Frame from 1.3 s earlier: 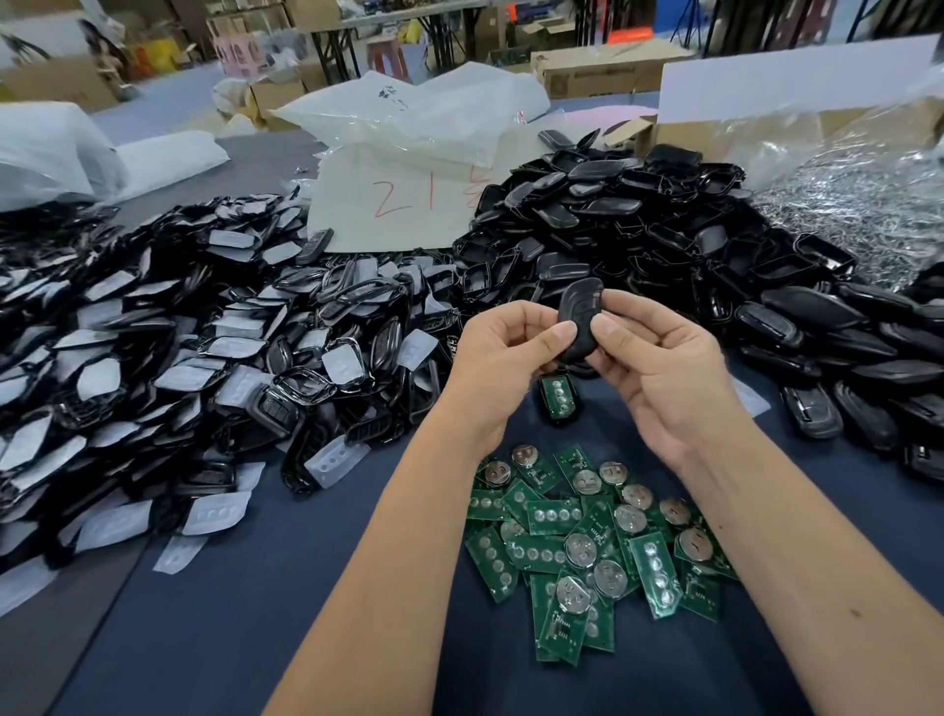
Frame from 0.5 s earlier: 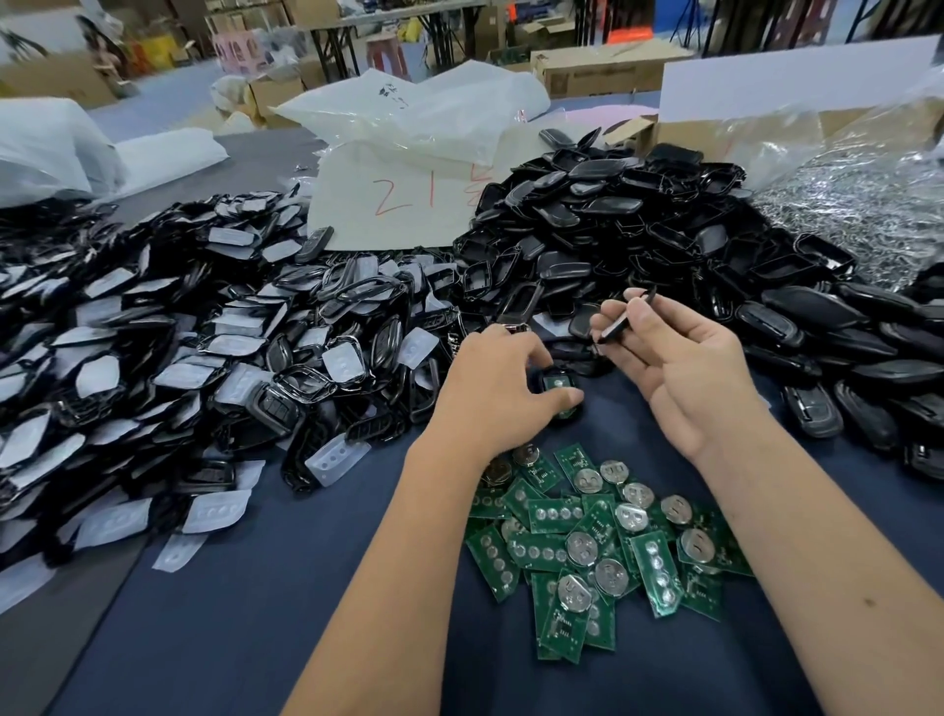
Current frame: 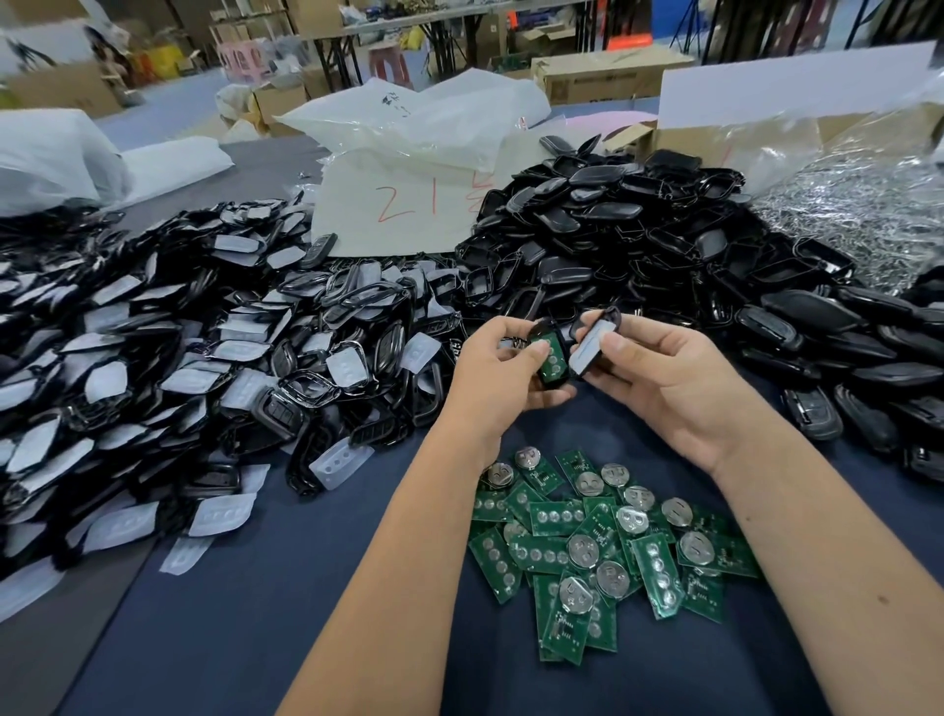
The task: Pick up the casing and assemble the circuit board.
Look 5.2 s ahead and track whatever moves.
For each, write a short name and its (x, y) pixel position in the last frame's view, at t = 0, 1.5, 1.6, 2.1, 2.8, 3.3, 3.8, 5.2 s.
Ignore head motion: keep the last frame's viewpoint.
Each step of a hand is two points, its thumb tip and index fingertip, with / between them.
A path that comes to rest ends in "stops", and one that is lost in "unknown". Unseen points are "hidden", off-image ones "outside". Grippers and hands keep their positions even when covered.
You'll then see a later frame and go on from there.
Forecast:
black key fob cover with button pad: (593, 343) (590, 328) (588, 330) (582, 351) (585, 366) (586, 368) (571, 344) (568, 327)
black casing with fitted circuit board: (550, 356) (571, 349) (572, 349) (577, 359) (581, 372) (582, 373) (570, 351) (567, 334)
left hand: (541, 348)/(544, 342) (577, 355)/(588, 334) (585, 366)/(594, 339) (572, 380)/(584, 354) (551, 396)/(543, 382) (574, 390)/(578, 352) (594, 384)/(566, 361) (580, 351)/(543, 326)
right hand: (608, 339)/(584, 321) (587, 345)/(586, 334) (585, 340)/(586, 336) (584, 366)/(579, 335) (582, 384)/(587, 361) (573, 389)/(580, 366) (595, 328)/(582, 344) (586, 330)/(592, 351)

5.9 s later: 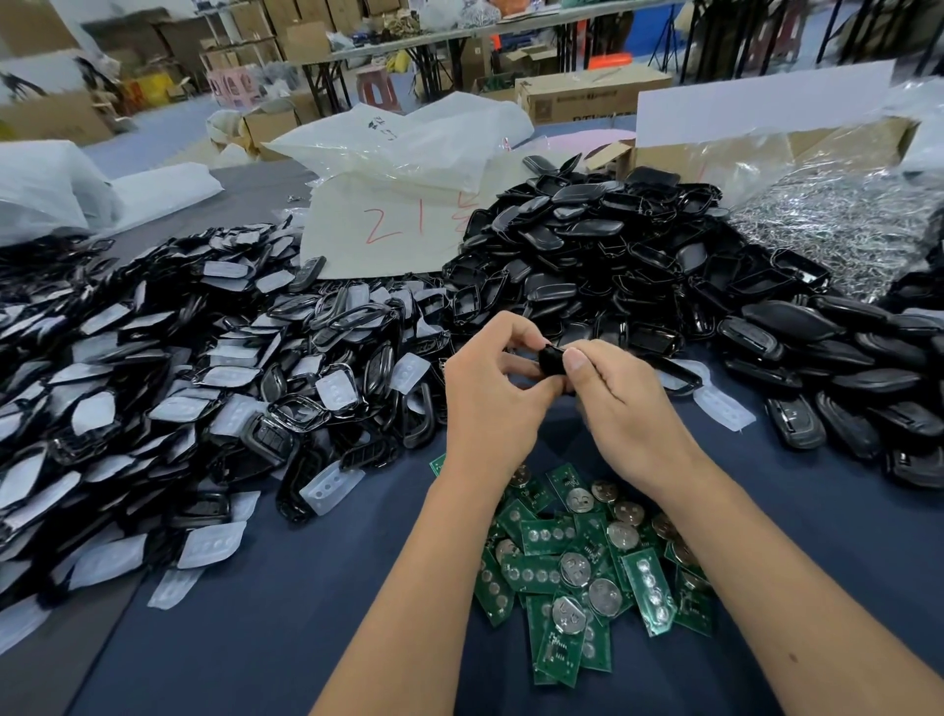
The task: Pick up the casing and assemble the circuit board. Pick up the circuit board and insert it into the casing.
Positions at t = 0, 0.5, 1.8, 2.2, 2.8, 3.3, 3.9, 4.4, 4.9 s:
black key fob cover with button pad: (553, 359) (551, 364) (768, 338) (790, 347) (824, 362) stops
black casing with fitted circuit board: (553, 363) (551, 368) (768, 342) (790, 352) (824, 368) stops
black key fob back casing: hidden hidden hidden hidden (501, 350) (519, 374) (520, 367) (546, 373) (557, 387)
green circuit board with coin cell: (571, 489) (571, 489) (571, 489) (571, 489) (576, 495) (579, 415) (599, 408) (584, 368) (567, 384)
left hand: (564, 379)/(543, 352) (558, 386)/(541, 362) (726, 332)/(733, 308) (597, 357)/(588, 329) (495, 377)/(504, 315) (504, 363)/(505, 353) (501, 359)/(494, 366) (518, 378)/(534, 370) (539, 388)/(563, 377)
right hand: (569, 350)/(573, 395) (567, 353)/(568, 398) (836, 318)/(873, 296) (732, 305)/(720, 296) (553, 495)/(564, 470) (569, 374)/(596, 380) (559, 428)/(593, 421) (580, 361)/(597, 353) (568, 359)/(583, 364)

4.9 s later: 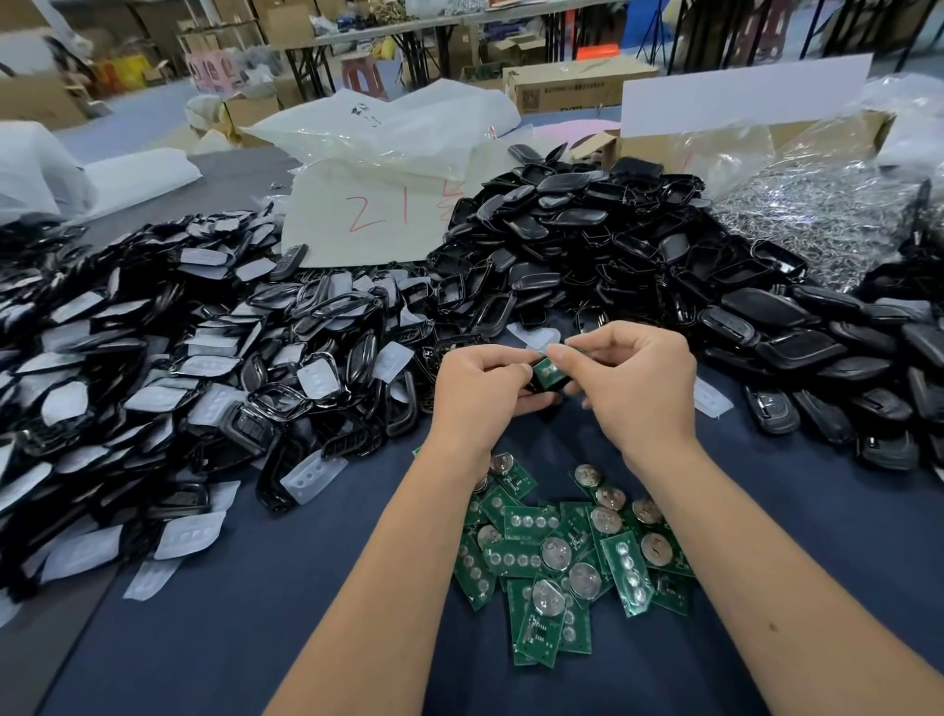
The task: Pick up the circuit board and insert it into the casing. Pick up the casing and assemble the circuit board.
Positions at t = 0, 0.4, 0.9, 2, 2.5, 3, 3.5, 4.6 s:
black key fob back casing: (540, 375) (542, 365) (542, 351) (534, 387) (525, 400) stops
green circuit board with coin cell: (549, 372) (548, 364) (554, 353) (536, 386) (526, 400) stops
left hand: (521, 376)/(545, 365) (535, 373)/(535, 361) (533, 366)/(531, 353) (514, 371)/(529, 354) (523, 361)/(519, 366) (296, 328)/(304, 335) (211, 383)/(217, 366) (533, 337)/(542, 331)
right hand: (551, 346)/(565, 352) (549, 357)/(565, 356) (550, 351)/(565, 344) (548, 372)/(551, 371) (528, 398)/(545, 393) (368, 390)/(376, 393) (244, 410)/(251, 369) (562, 337)/(556, 323)

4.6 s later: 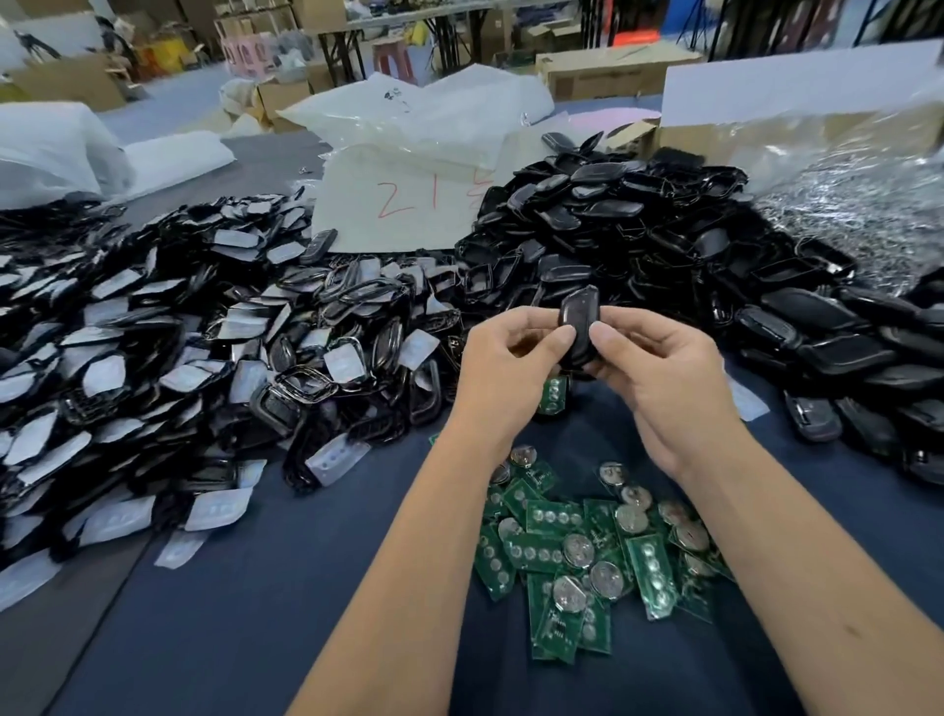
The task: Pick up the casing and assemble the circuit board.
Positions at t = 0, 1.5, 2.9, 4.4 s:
black key fob back casing: (553, 399) (553, 399) (535, 347) (585, 360)
green circuit board with coin cell: (553, 396) (553, 396) (535, 347) hidden
black key fob cover with button pad: (578, 322) (592, 326) (596, 344) (597, 344)
left hand: (562, 330)/(572, 324) (573, 339)/(582, 351) (539, 347)/(547, 354) (595, 371)/(583, 375)
right hand: (593, 331)/(587, 316) (613, 331)/(614, 304) (613, 336)/(590, 319) (584, 345)/(601, 333)

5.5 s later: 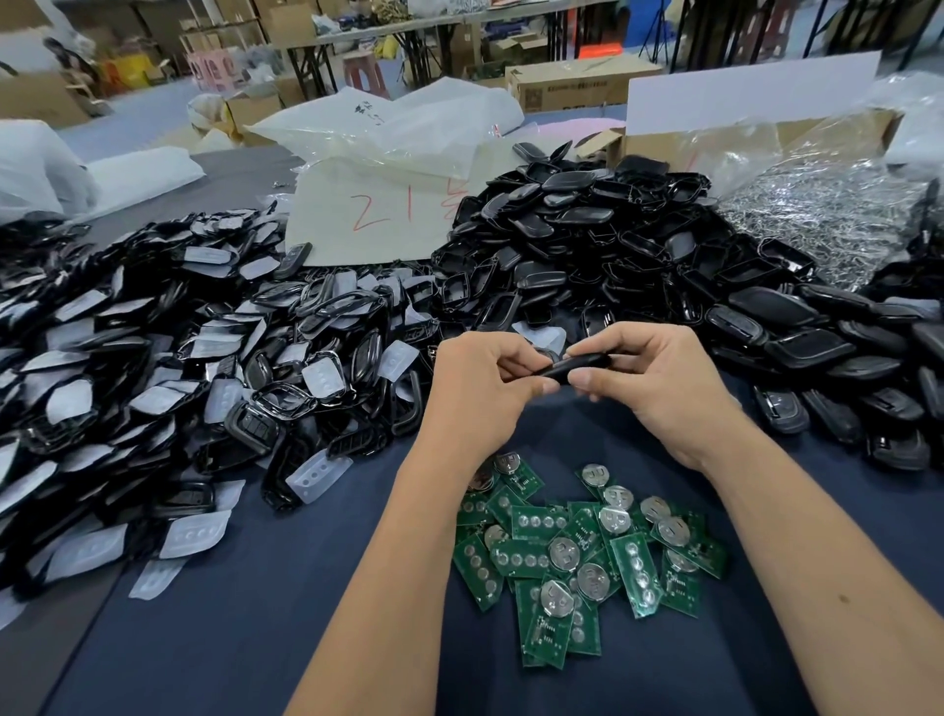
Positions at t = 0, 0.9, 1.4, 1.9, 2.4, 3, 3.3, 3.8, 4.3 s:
black key fob back casing: (572, 371) (550, 355) (555, 344) (557, 343) (568, 346) (556, 337) (553, 337) (579, 340) (766, 305)
black key fob cover with button pad: (575, 363) (550, 349) (555, 338) (557, 337) (568, 340) (556, 331) (553, 332) (579, 334) (766, 299)
left hand: (549, 389)/(547, 373) (580, 388)/(555, 351) (578, 364)/(561, 328) (551, 340)/(552, 320) (547, 361)/(558, 324) (538, 352)/(524, 323) (536, 352)/(526, 327) (571, 357)/(548, 341) (744, 317)/(729, 303)
right hand: (571, 381)/(572, 355) (579, 337)/(585, 363) (584, 325)/(578, 363) (582, 328)/(552, 340) (590, 323)/(577, 344) (580, 328)/(579, 329) (577, 331)/(577, 333) (603, 309)/(602, 326) (807, 267)/(801, 274)

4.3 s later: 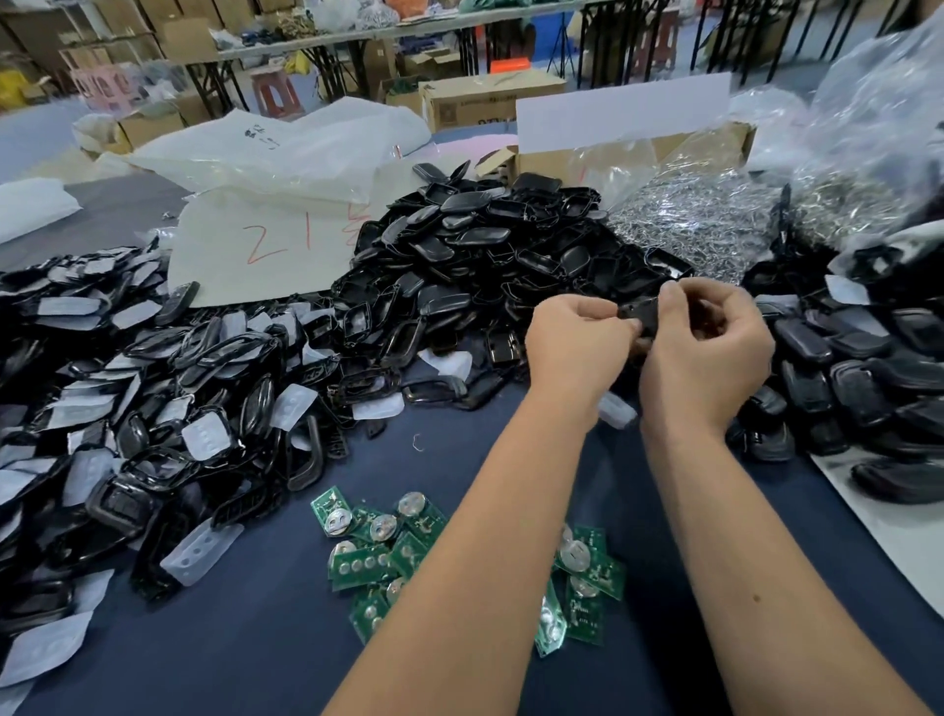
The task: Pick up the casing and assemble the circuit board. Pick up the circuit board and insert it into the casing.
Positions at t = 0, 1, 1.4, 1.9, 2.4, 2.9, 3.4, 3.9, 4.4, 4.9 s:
black key fob back casing: (649, 316) (718, 313) stops
black key fob cover with button pad: (649, 310) (718, 307) stops
black key fob back casing: hidden (511, 263) (392, 305) (404, 384) (407, 399) (436, 404) (451, 409) (452, 413) (453, 435) (448, 432)
green circuit board with coin cell: (422, 517) (422, 517) (419, 518) (472, 403) (467, 364) (451, 400) (453, 405) (454, 410) (452, 433) (447, 429)
left hand: (631, 329)/(616, 317) (519, 260)/(512, 254) (411, 300)/(395, 317) (399, 380)/(405, 366) (436, 391)/(436, 386) (425, 409)/(450, 388) (442, 410)/(449, 393) (444, 414)/(447, 397) (450, 415)/(445, 395) (385, 380)/(404, 373)
right hand: (675, 280)/(673, 286) (467, 390)/(494, 404) (404, 521)/(411, 496) (478, 368)/(470, 379) (480, 352)/(478, 365) (467, 383)/(474, 387) (464, 394)/(482, 401) (457, 405)/(486, 409) (451, 430)/(470, 428) (451, 435)/(463, 431)

